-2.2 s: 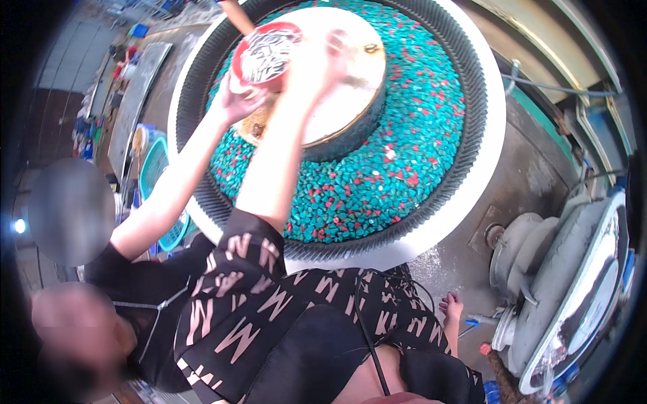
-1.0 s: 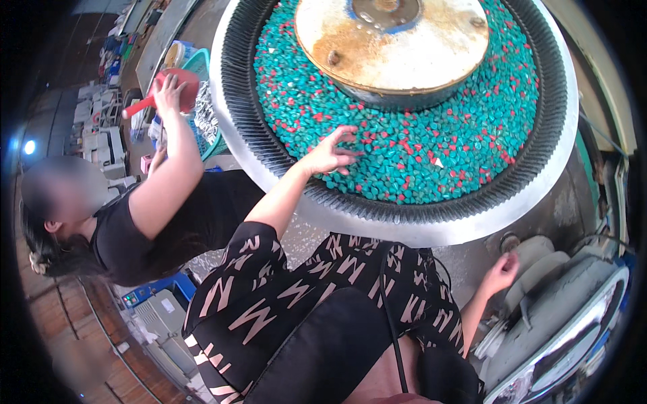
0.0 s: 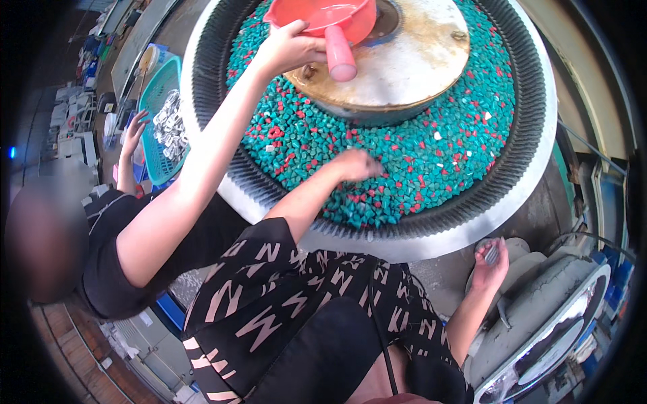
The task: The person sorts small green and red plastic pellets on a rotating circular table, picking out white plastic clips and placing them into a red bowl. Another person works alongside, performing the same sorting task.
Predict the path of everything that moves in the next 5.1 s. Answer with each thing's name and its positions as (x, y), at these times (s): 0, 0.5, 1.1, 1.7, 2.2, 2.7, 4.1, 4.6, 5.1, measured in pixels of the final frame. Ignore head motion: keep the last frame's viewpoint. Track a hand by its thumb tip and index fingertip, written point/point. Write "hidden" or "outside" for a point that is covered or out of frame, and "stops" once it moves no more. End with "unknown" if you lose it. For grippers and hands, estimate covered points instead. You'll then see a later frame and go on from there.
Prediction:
silvery white buckle clip: (491, 254) (481, 268) (484, 261) (490, 257) (425, 173) (413, 162) hidden hidden hidden
left hand: (382, 172)/(373, 169) (413, 158)/(416, 166) (359, 166)/(368, 148) (407, 161)/(413, 155) (378, 172)/(412, 152) (414, 127)/(427, 122) (393, 184)/(402, 160) (439, 141)/(433, 125) (392, 179)/(391, 167)
right hand: (502, 241)/(497, 241) (496, 252)/(493, 247) (497, 246)/(495, 241) (491, 252)/(490, 249) (430, 178)/(435, 173) (404, 168)/(431, 125) (487, 238)/(495, 233) (476, 283)/(484, 281) (420, 316)/(420, 317)

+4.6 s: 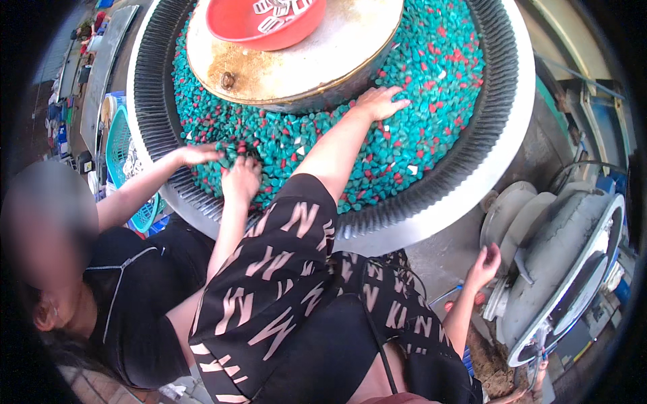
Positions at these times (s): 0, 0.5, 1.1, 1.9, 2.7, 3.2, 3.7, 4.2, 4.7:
silvery white buckle clip: hidden hidden hidden hidden (326, 160) (202, 35) hidden hidden hidden
left hand: (406, 105)/(396, 90) (362, 160)/(359, 147) (389, 144)/(374, 153) (348, 143)/(349, 146) (333, 174)/(331, 166) (188, 47)/(180, 41) (402, 116)/(406, 92) (341, 125)/(339, 118) (336, 150)/(323, 144)
right hand: (484, 249)/(493, 244) (436, 290)/(436, 290) (429, 279)/(429, 276) (436, 277)/(437, 274) (442, 238)/(459, 231) (452, 211)/(468, 199) (388, 265)/(396, 256) (361, 290)/(361, 291) (465, 268)/(461, 271)

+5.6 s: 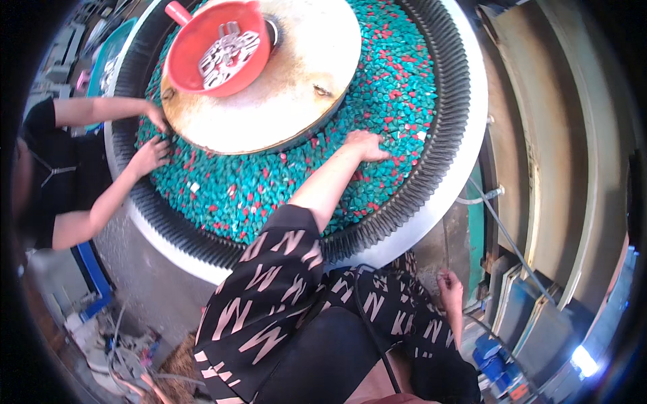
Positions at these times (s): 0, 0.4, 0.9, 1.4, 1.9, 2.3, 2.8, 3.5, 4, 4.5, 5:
silvery white buckle clip: hidden hidden hidden hidden hidden (367, 130) (381, 127) (343, 171) hidden hidden hidden
left hand: (389, 159)/(382, 140) (300, 241)/(301, 224) (412, 119)/(397, 112) (356, 215)/(351, 205) (410, 122)/(392, 123) (350, 209)/(339, 200) (389, 139)/(387, 120) (367, 179)/(351, 163) (344, 154)/(348, 135) (415, 68)/(404, 59) (394, 175)/(384, 167)
right hand: (439, 278)/(442, 271) (471, 213)/(472, 203) (498, 194)/(497, 190) (477, 212)/(475, 211) (492, 227)/(490, 227) (479, 221)/(476, 223) (484, 210)/(481, 209) (476, 195)/(474, 195) (475, 191)/(473, 190) (480, 207)/(478, 207) (418, 36)/(411, 28)

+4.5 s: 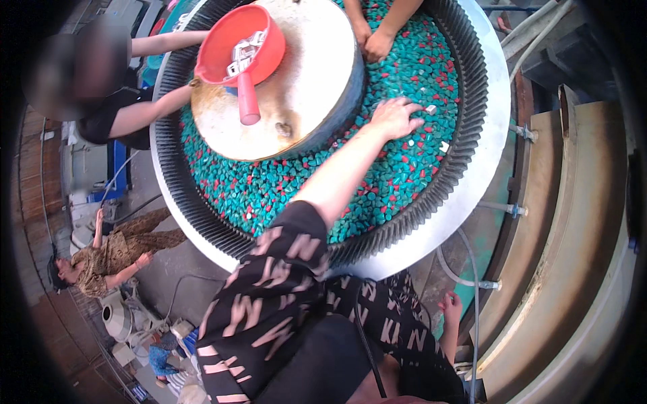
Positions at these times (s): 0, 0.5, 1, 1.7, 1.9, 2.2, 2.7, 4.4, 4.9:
silvery white buckle clip: hidden hidden hidden hidden (407, 176) (353, 207) hidden hidden hidden
left hand: (422, 123)/(418, 110) (352, 218)/(352, 206) (398, 128)/(404, 119) (323, 231)/(334, 216) (302, 223)/(310, 206) (345, 211)/(344, 198) (231, 88)/(216, 76) (299, 209)/(286, 207) (342, 165)/(331, 162)
right hand: (446, 294)/(446, 292) (429, 89)/(429, 78) (349, 182)/(356, 167) (402, 180)/(394, 158) (406, 183)/(392, 160) (346, 220)/(337, 172) (389, 181)/(390, 161) (390, 194)/(388, 176) (381, 192)/(378, 178)

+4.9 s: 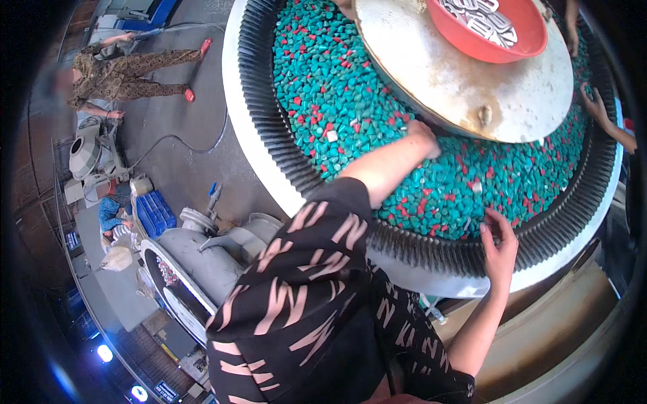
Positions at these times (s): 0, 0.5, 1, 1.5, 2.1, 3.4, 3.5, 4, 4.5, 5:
left hand: (439, 152)/(426, 138) (325, 122)/(336, 119) (419, 155)/(415, 148) (478, 183)/(468, 178) (409, 184)/(427, 176) (488, 176)/(477, 158) (475, 181)/(460, 170) (419, 177)/(427, 171) (460, 205)/(450, 191) (379, 95)/(371, 86)
right hand: (484, 226)/(488, 212) (502, 223)/(506, 211) (524, 225)/(528, 217) (515, 236)/(523, 225) (493, 226)/(499, 204) (554, 205)/(559, 201) (554, 222)/(558, 218) (553, 254)/(557, 249) (550, 265)/(552, 260) (541, 255)/(545, 248)

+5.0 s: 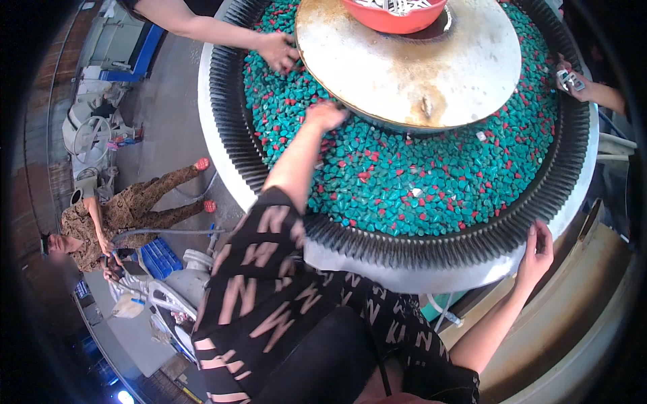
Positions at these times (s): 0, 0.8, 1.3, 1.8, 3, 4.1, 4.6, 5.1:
silvery white buckle clip: hidden (386, 200) (411, 188) (424, 180) hidden hidden hidden hidden
left hand: (348, 114)/(341, 107) (390, 154)/(396, 150) (398, 177)/(409, 168) (423, 188)/(435, 174) (522, 161)/(515, 148) (434, 201)/(422, 189) (469, 182)/(467, 163) (387, 209)/(377, 195)
right hand: (535, 231)/(538, 224) (487, 214)/(492, 202) (410, 197)/(414, 181) (477, 188)/(479, 169) (534, 283)/(538, 278) (445, 334)/(444, 334) (438, 321)/(439, 320) (444, 329)/(444, 327)

